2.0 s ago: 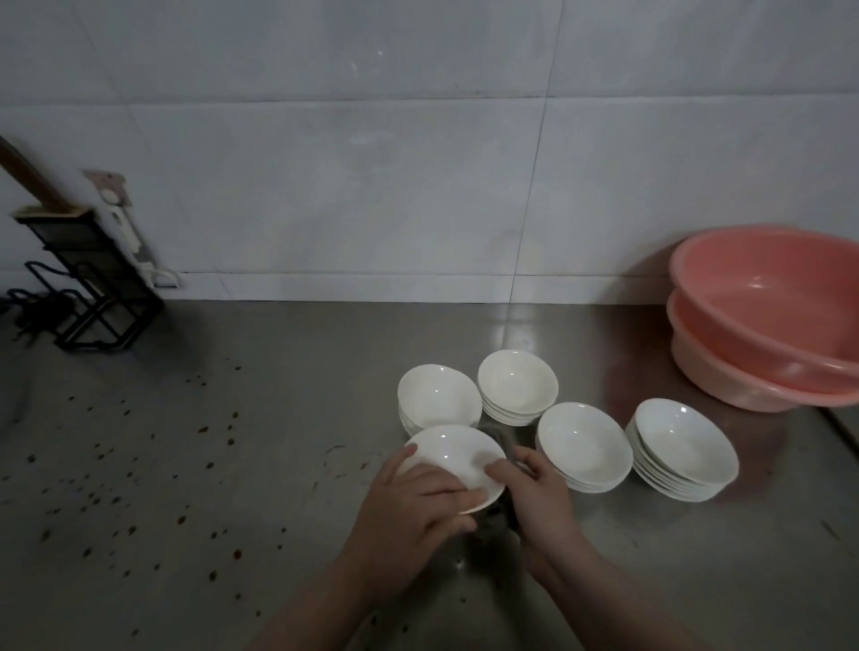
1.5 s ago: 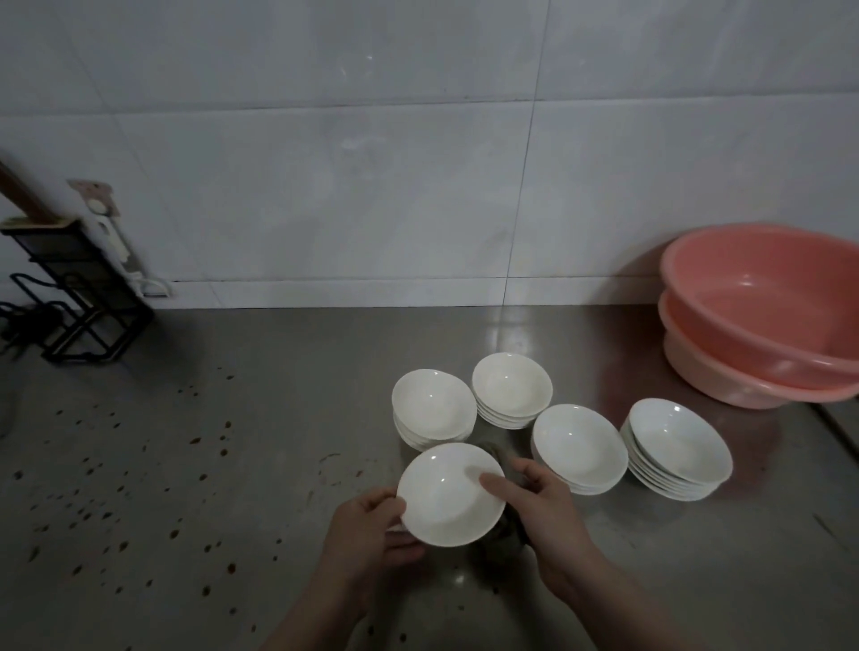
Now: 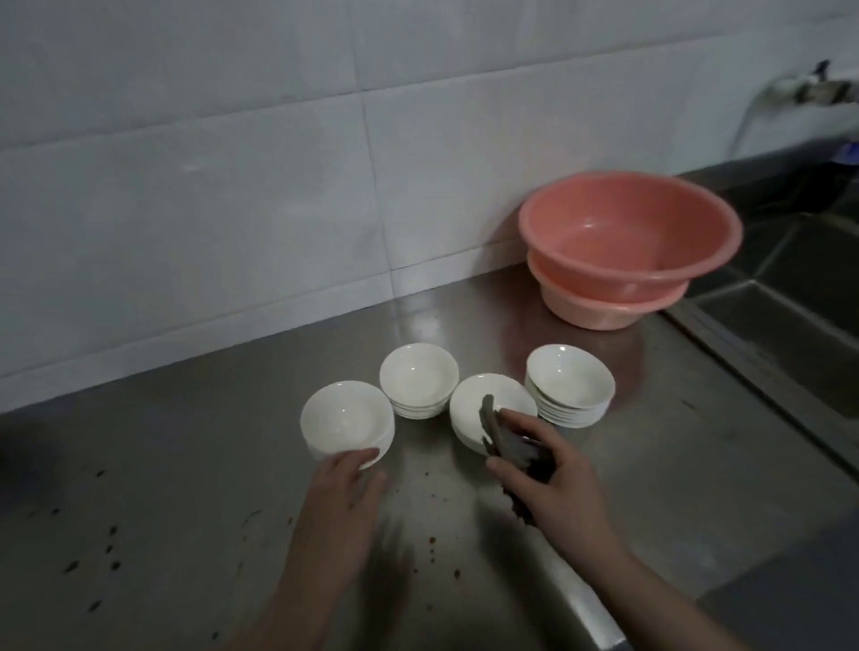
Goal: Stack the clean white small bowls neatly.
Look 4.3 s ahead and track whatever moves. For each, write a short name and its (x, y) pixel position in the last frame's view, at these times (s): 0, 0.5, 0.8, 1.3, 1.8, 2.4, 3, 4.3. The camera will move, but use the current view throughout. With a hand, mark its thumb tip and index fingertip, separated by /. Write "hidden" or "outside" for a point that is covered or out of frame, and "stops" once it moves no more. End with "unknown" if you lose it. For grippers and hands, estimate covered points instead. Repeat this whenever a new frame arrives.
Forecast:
crumpled dark gray cloth: (517, 454) outside outside outside outside outside outside hidden
large pink basin: (628, 235) (628, 235) (628, 235) (628, 235) (628, 235) (628, 235) (628, 235) (593, 244)
small light pink basin: (601, 303) (601, 303) (601, 303) (601, 303) (601, 303) (601, 303) (601, 303) (622, 320)
left hand: (384, 475)/(385, 450) outside outside outside outside outside outside (638, 277)/(570, 270)
right hand: (487, 466)/(499, 417) outside outside outside outside outside outside (677, 294)/(673, 288)

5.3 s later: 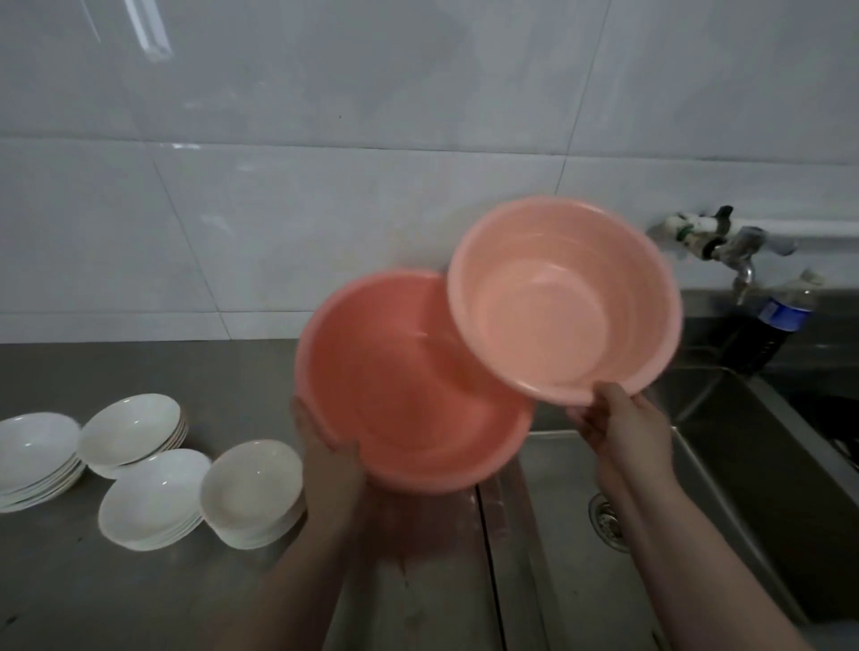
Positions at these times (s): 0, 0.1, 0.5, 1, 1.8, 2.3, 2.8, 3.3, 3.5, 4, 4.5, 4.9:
large pink basin: (409, 383) (429, 411) (423, 413) (425, 393) (418, 378) stops
small light pink basin: (564, 301) (506, 328) (442, 404) (429, 383) (421, 372) stops
stack of white bowls: (254, 493) (254, 493) (254, 493) (254, 493) (259, 491) (259, 467) (282, 348) (278, 343) stops
stack of white bowls: (154, 499) (154, 499) (154, 499) (154, 499) (154, 499) (154, 499) (154, 499) (154, 499) (157, 495) (185, 472) (276, 309) (298, 316)
left hand: (355, 442)/(290, 391) (373, 454)/(318, 408) (360, 456)/(319, 425) (387, 440)/(346, 406) (227, 450)/(231, 424) (250, 442)/(273, 427) (266, 337)/(274, 337) (253, 352)/(263, 345) (143, 432)/(143, 441) (125, 484)/(149, 443) (251, 300)/(259, 308) (276, 311)/(280, 303)
right hand: (594, 387)/(594, 381) (553, 403)/(550, 398) (489, 439)/(517, 420) (449, 442)/(508, 395) (267, 509)/(303, 482) (262, 493)/(293, 461) (281, 356)/(307, 367) (249, 382)/(268, 381) (181, 484)/(206, 464) (196, 488)/(231, 450) (271, 306)/(286, 325) (272, 327)/(313, 331)

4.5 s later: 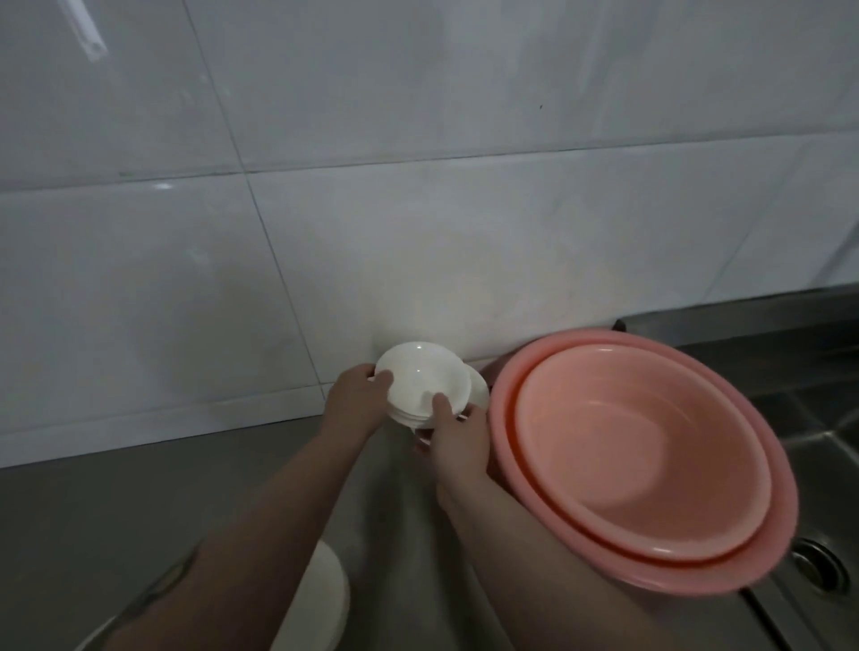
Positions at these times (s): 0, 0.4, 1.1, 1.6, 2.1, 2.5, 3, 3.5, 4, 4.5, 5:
small white bowl: outside outside outside outside outside outside outside (277, 552) (349, 388) (359, 398) (367, 403)
stack of white bowls: (423, 384) (446, 387) stops
stack of white bowls: (315, 597) (315, 597) (315, 597) (281, 611) (366, 465) (368, 418) (367, 439) stops
stack of white bowls: outside outside outside outside outside outside outside (284, 555) (351, 399) (361, 408) (367, 416)
left hand: (384, 375)/(390, 381) (416, 383)/(408, 367) (335, 429)/(319, 400) outside/(223, 630) (343, 494)/(315, 469) (349, 439)/(331, 423) outside (233, 583)/(231, 541) (314, 405)/(324, 402) (331, 408)/(334, 405) (359, 552)/(357, 521)
right hand: (430, 386)/(439, 403) (426, 410)/(466, 402) (374, 506)/(392, 485) (315, 630)/(330, 567) (371, 489)/(396, 454) (370, 461)/(378, 436) outside/(201, 618) (309, 597)/(313, 517) (371, 413)/(385, 399) (364, 426)/(386, 410) (419, 598)/(435, 536)

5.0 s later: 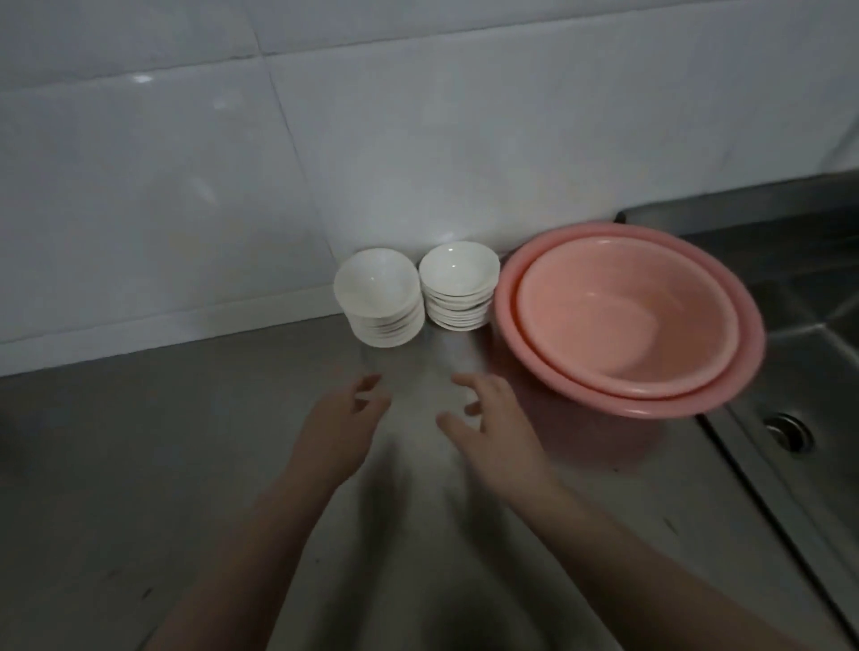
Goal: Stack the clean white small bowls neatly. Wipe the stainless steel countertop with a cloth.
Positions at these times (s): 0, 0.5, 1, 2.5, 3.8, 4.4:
folded gray cloth: hidden outside outside outside outside (639, 486)
left hand: (385, 394)/(382, 376) outside/(636, 639) outside outside outside outside
right hand: (435, 416)/(447, 378) outside outside outside outside (667, 539)/(624, 485)

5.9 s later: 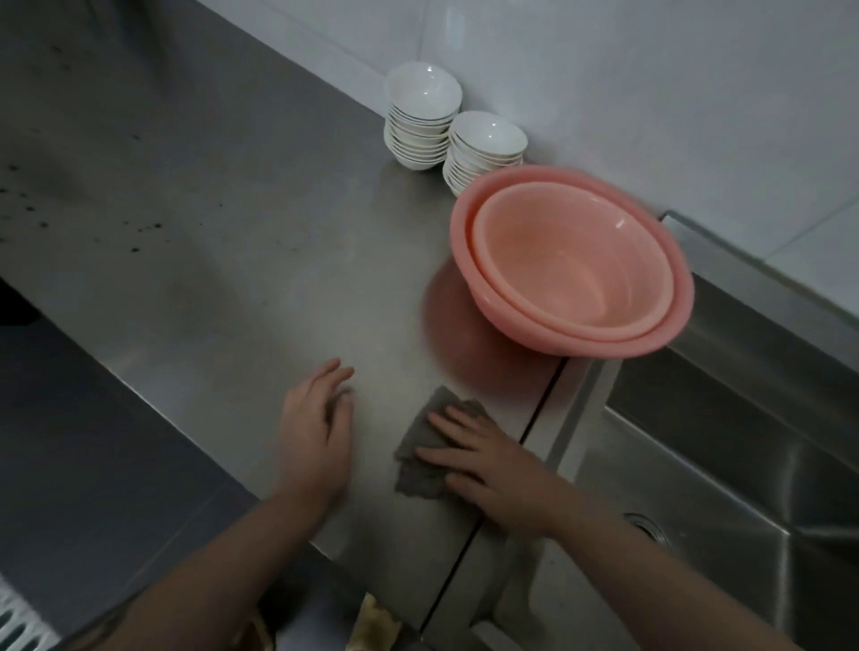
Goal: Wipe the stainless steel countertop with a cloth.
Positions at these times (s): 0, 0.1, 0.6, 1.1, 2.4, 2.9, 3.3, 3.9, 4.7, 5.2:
folded gray cloth: (440, 444) (456, 450) (347, 374) (281, 270) (259, 249) (276, 232) (152, 219) (76, 236) (61, 190) (46, 171)
left hand: (345, 393)/(349, 371) (303, 384)/(305, 364) (258, 367)/(253, 345) (160, 303)/(154, 286) (76, 255)/(80, 240) (78, 252)/(83, 241) (61, 247)/(75, 238) outside outside outside
right hand: (440, 468)/(414, 441) (458, 415)/(450, 401) (306, 404)/(294, 358) (238, 269)/(254, 225) (231, 264)/(233, 226) (249, 248)/(247, 214) (93, 222)/(97, 185) (61, 269)/(22, 247) (22, 199)/(40, 163) outside/(39, 135)

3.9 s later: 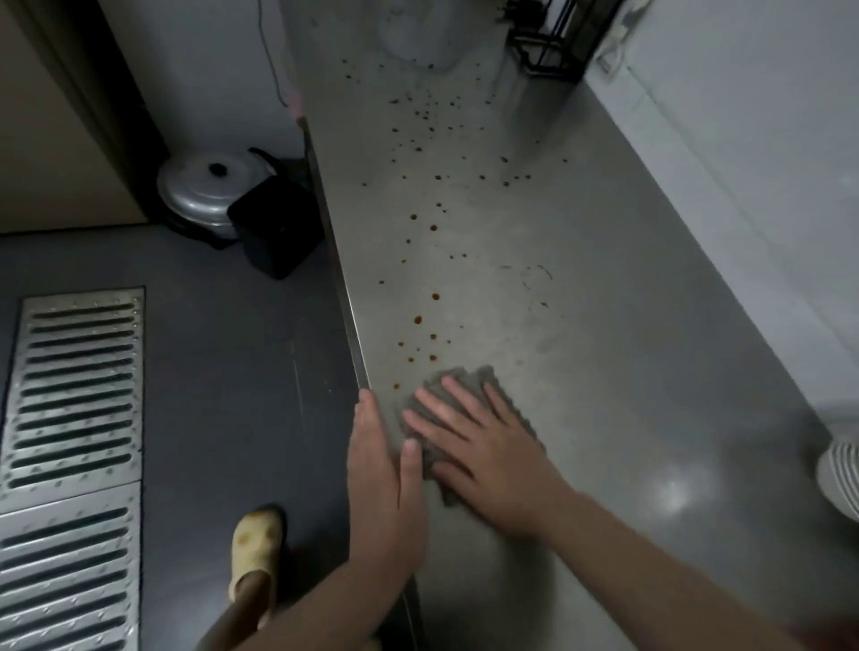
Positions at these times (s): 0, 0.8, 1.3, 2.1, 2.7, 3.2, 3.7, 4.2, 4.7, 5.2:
folded gray cloth: (466, 430) (478, 365) (465, 322) (561, 316) (461, 260) (462, 214) (453, 179) (468, 198) (446, 172) (451, 161)
left hand: (410, 439)/(366, 389) (366, 248)/(336, 222) (370, 236)/(341, 216) (372, 251)/(347, 217) (381, 243)/(353, 213) (336, 124)/(309, 96) (333, 126)/(312, 94) (348, 121)/(323, 88) (379, 125)/(360, 95) (390, 136)/(380, 115)
right hand: (433, 460)/(410, 408) (437, 352)/(466, 312) (436, 293)/(472, 270) (522, 307)/(540, 273) (433, 273)/(426, 234) (430, 204)/(455, 176) (424, 165)/(447, 146) (446, 184)/(471, 166) (416, 180)/(424, 147) (424, 169)/(427, 141)

